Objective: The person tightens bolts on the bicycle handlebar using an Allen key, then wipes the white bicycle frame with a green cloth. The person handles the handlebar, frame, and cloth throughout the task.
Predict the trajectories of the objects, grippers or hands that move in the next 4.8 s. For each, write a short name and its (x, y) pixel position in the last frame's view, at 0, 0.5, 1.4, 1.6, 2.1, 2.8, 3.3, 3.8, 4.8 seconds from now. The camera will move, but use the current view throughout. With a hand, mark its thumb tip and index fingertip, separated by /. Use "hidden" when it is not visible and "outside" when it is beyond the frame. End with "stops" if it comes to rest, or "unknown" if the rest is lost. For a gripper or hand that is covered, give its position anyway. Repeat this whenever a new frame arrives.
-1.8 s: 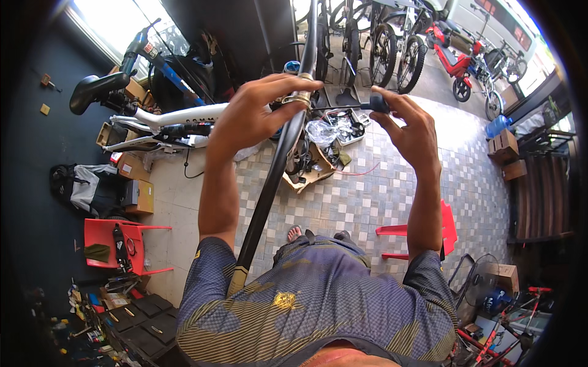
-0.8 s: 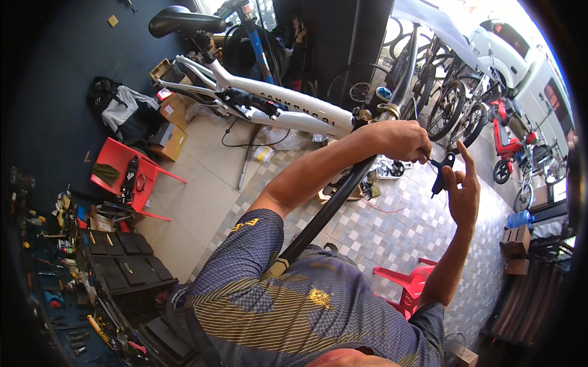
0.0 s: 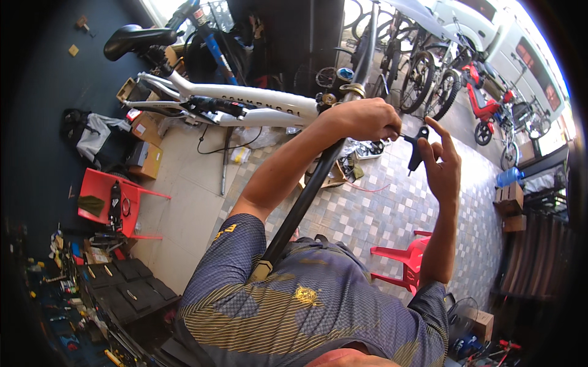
blue T-handle Allen key: (417, 147) (414, 140) (413, 132) (413, 134) (411, 139) (408, 142) (412, 128) (413, 123) (415, 140)
right hand: (422, 143)/(425, 122) (419, 137)/(430, 108) (425, 135)/(426, 110) (413, 137)/(419, 116) (417, 137)/(424, 109) (417, 146)/(422, 116) (410, 139)/(421, 119) (412, 138)/(421, 111) (425, 144)/(424, 119)

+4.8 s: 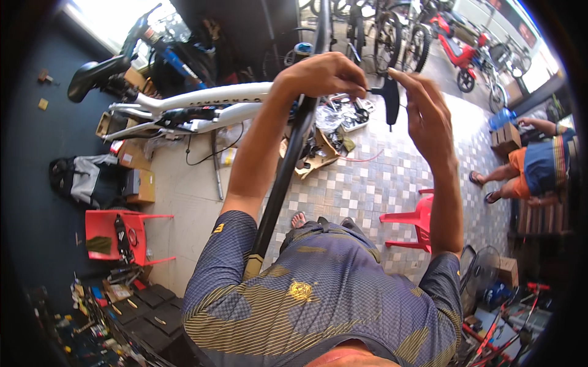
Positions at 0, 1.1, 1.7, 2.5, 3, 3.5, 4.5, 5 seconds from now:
blue T-handle Allen key: (390, 96) (390, 82) (434, 175) (311, 299) (241, 268) (141, 215) (93, 240) (130, 223)
white bicycle frame with handlebar: (204, 99) (204, 99) (204, 99) (199, 98) (191, 106) stops
left hand: (358, 94)/(360, 94) (357, 95)/(364, 95) (220, 280)/(237, 263) (383, 262)/(370, 247) (177, 262)/(202, 244) (118, 210)/(131, 218) (108, 255)/(107, 261) (151, 271)/(157, 276)
right hand: (401, 98)/(392, 72) (377, 92)/(391, 87) (422, 168)/(426, 163) (312, 298)/(317, 292) (247, 271)/(247, 261) (155, 218)/(151, 210) (106, 237)/(104, 234) (138, 223)/(139, 222)

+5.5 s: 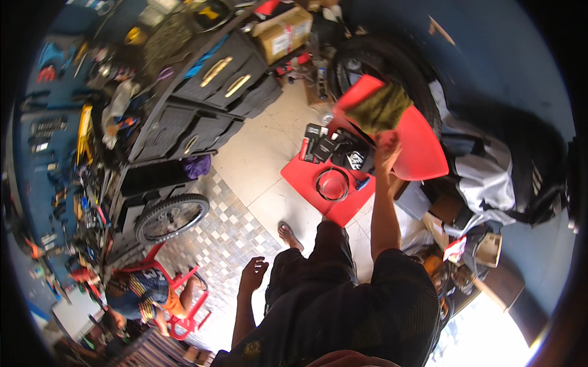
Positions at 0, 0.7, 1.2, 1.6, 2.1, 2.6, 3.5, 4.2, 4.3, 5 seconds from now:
green cloth: (381, 108) (196, 332) outside outside outside outside outside outside outside outside
left hand: (269, 265)/(265, 260) (212, 323)/(189, 329) outside outside outside outside/(335, 366) stops
right hand: (376, 133)/(389, 132) (203, 309)/(198, 317) (244, 354)/(242, 348) outside outside outside outside outside outside outside

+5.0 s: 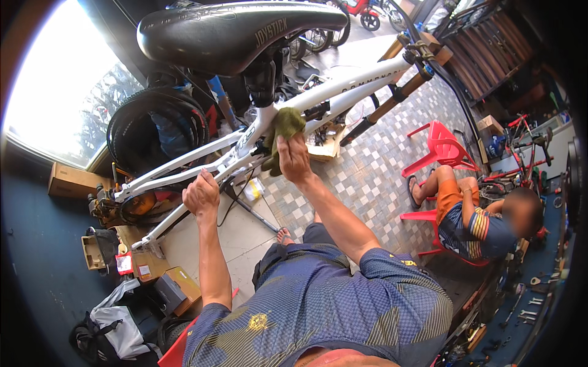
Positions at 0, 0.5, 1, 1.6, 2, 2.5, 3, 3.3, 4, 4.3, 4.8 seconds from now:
white bicycle frame with handlebar: (308, 99) (323, 91) (291, 109) (319, 94) (299, 106) (304, 107) (335, 88) (310, 97) (303, 95) (303, 97) (292, 100)
green cloth: (285, 130) (299, 126) (308, 101) (270, 127) (332, 99) (379, 81) (301, 114) (286, 149) (334, 265) (323, 290) (269, 275)
left hand: (204, 169)/(204, 179) (203, 171)/(203, 181) (203, 172)/(203, 178) (200, 174)/(198, 180) (200, 175)/(198, 182) (200, 177)/(199, 183) (200, 172)/(199, 178) (204, 170)/(203, 177) (183, 212)/(167, 212) (189, 218)/(173, 218) (208, 237)/(195, 234)
right hand: (281, 142)/(277, 128) (286, 141)/(289, 117) (305, 120)/(309, 99) (273, 111)/(270, 106) (326, 82)/(334, 81) (379, 61)/(384, 63) (285, 103)/(288, 102) (307, 133)/(293, 128) (357, 255)/(347, 248) (340, 277)/(332, 273) (295, 264)/(289, 260)

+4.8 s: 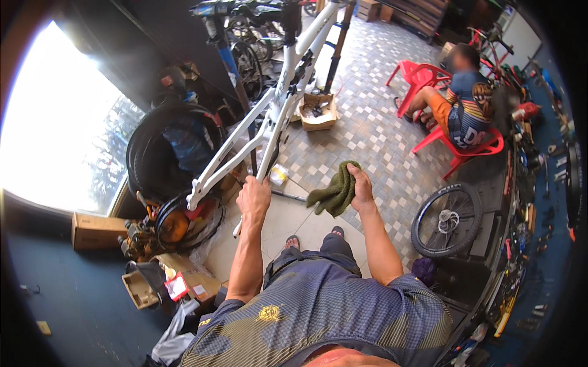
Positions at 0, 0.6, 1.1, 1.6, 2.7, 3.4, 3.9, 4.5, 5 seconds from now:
white bicycle frame with handlebar: (299, 53) (302, 45) (302, 45) (308, 48) (352, 57) (385, 89) (387, 96) (386, 102) (379, 95)
green cloth: (335, 191) (392, 156) (358, 85) hidden (355, 64) (401, 105) (396, 104) (391, 105) (397, 141)
blue bicycle repair stand: (230, 66) (230, 66) (208, 40) (226, 41) (270, 29) (317, 26) (321, 33) (326, 36) (319, 46)
left hand: (268, 178)/(254, 186) (258, 85)/(250, 83) (221, 41)/(228, 34) (215, 19)/(233, 14) outside outside (312, 3)/(317, 3) (324, 13)/(330, 9) (235, 49)/(242, 50)
right hand: (352, 166)/(346, 168) (403, 135)/(396, 136) (373, 66)/(360, 71) (327, 38)/(312, 39) (380, 64)/(368, 59) (428, 116)/(415, 101) (422, 115)/(410, 101) (415, 107)/(404, 100) (413, 130)/(405, 128)

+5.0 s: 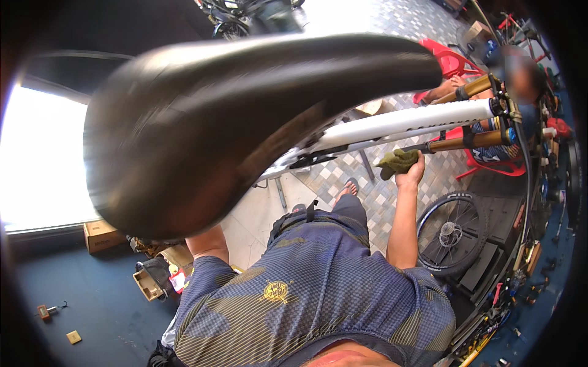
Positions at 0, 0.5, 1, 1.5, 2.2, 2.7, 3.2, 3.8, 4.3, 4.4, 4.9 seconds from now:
white bicycle frame with handlebar: (377, 127) (377, 127) (377, 127) (377, 127) (377, 127) (377, 127) (353, 145) (357, 157) (337, 153) (332, 154) (323, 152)
green cloth: (397, 162) (335, 213) (327, 252) (273, 296) (222, 241) (171, 137) (202, 162) (238, 154) (182, 162) (185, 162) (189, 164)
blue bicycle repair stand: (247, 69) (214, 95) stops
left hand: (159, 104)/(174, 94) (136, 146)/(145, 137) (159, 185)/(178, 171) (261, 305)/(280, 288) (213, 243)/(218, 235) (168, 137)/(179, 135) (208, 161)/(210, 151) (237, 156)/(251, 159) (184, 162)/(197, 161) (182, 165)/(194, 161) (190, 157)/(201, 154)
right hand: (419, 151)/(410, 146) (375, 198)/(367, 196) (337, 241)/(332, 236) (274, 297)/(285, 294) (221, 237)/(228, 235) (220, 210)/(231, 207) (200, 193)/(214, 198) (199, 196)/(217, 204) (202, 197)/(217, 203) (201, 196)/(214, 202) (197, 194)/(206, 192)

